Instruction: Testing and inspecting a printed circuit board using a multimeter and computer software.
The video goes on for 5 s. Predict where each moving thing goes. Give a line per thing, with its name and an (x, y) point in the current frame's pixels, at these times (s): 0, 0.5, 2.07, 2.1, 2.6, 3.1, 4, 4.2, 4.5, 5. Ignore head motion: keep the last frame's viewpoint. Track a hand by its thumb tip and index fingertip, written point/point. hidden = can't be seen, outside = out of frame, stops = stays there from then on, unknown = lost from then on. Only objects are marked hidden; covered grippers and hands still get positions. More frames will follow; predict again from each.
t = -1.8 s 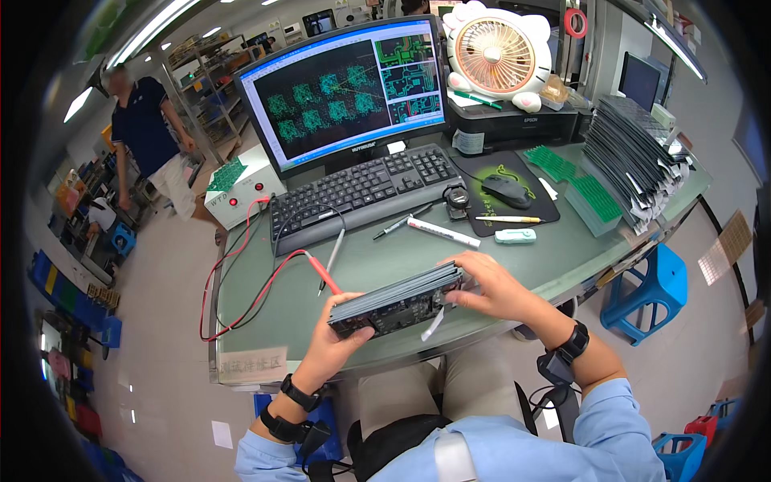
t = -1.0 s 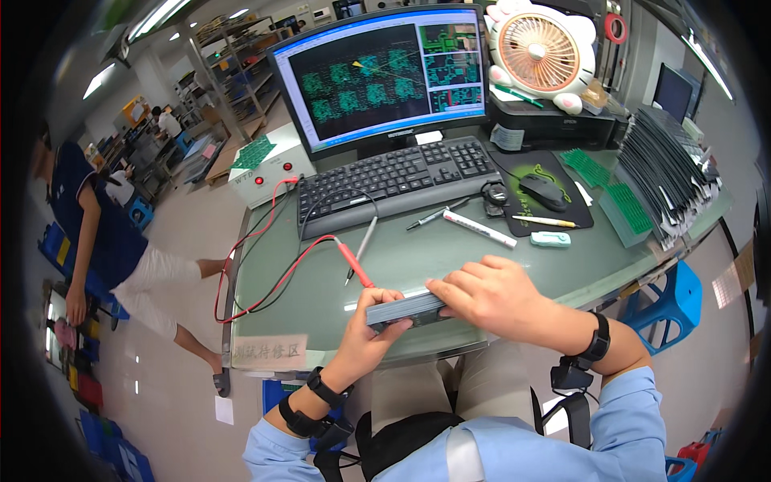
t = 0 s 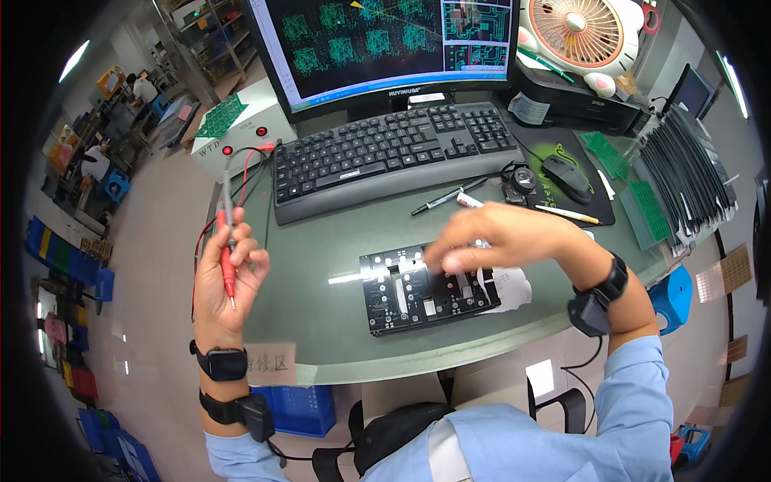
black circuit board with white tag: (426, 287) (426, 287) (426, 287) (426, 287) (426, 287) (422, 283) (450, 141) (460, 156) (459, 168) (457, 173)
red test probe: (227, 259) (392, 200) (420, 228) (419, 226) (378, 185) (350, 181) (349, 243) (337, 234) (332, 233) hidden
gray test probe: (229, 211) (388, 170) (412, 198) (412, 197) (370, 163) (336, 162) (339, 211) (327, 205) (323, 203) hidden
left hand: (224, 226)/(235, 215) (397, 159)/(430, 195) (451, 233)/(442, 231) (450, 231)/(441, 230) (395, 170)/(393, 176) (369, 166)/(367, 172) (360, 216)/(418, 205) (344, 204)/(392, 188) (340, 204)/(384, 191) unknown
right hand: (448, 273)/(436, 263) (514, 287)/(502, 282) (514, 284)/(500, 271) (514, 284)/(500, 271) (517, 281)/(500, 270) (476, 331)/(458, 267) (482, 174)/(456, 170) (456, 207)/(440, 187) (447, 220)/(430, 194) (445, 223)/(428, 198)

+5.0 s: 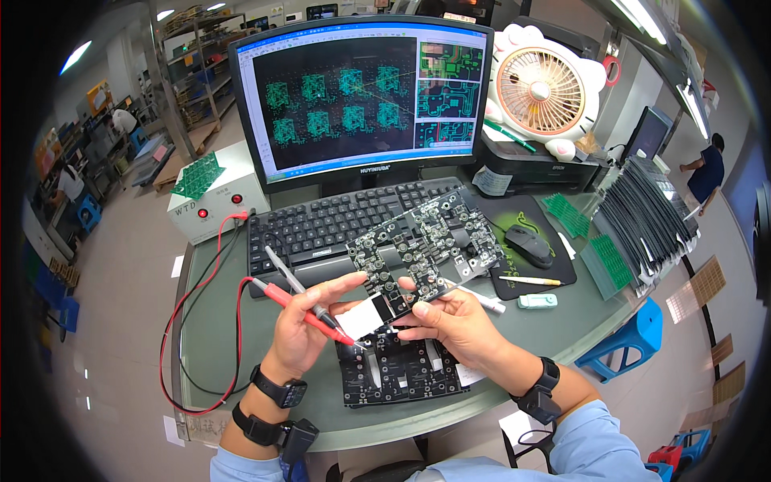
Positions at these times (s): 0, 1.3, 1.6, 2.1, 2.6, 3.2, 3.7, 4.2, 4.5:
black circuit board with white tag: (425, 252) (430, 249) (425, 251) (424, 252) (434, 307) (431, 315) stops
red test probe: hidden hidden (310, 322) (315, 315) (329, 340) stops
gray test probe: hidden hidden (300, 293) (306, 289) (322, 312) stops
right hand: (416, 304)/(399, 279) (420, 306)/(402, 280) (417, 307)/(399, 286) (422, 317)/(401, 314) (521, 252)/(523, 227) (522, 255)/(519, 236) stops

